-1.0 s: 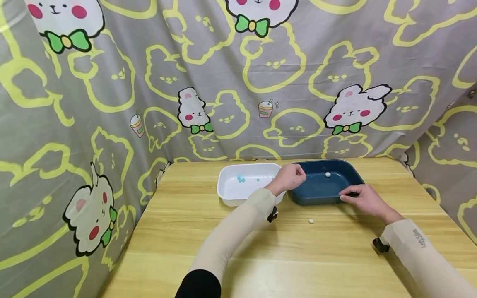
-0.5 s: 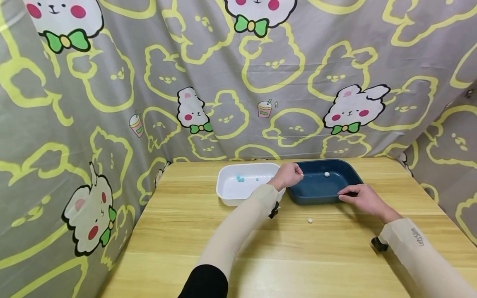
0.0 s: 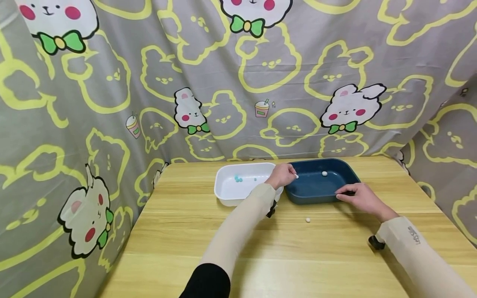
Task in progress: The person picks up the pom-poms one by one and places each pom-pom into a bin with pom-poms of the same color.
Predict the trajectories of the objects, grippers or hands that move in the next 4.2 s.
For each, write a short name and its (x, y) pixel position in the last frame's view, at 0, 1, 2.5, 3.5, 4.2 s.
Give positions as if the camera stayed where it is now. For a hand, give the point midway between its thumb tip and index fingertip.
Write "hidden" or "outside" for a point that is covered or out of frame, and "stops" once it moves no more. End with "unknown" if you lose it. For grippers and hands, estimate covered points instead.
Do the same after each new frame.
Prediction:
left hand: (297, 177) (297, 184) (310, 223) (307, 225) (306, 217)

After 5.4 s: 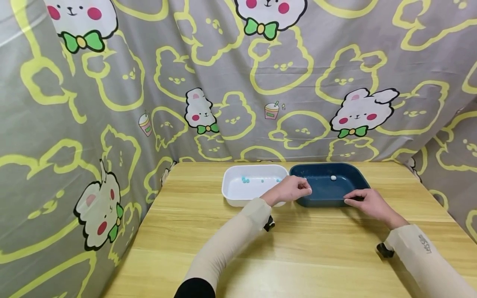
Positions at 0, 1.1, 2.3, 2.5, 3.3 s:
left hand: (313, 193) (307, 178) (310, 178) (311, 179) (315, 177)

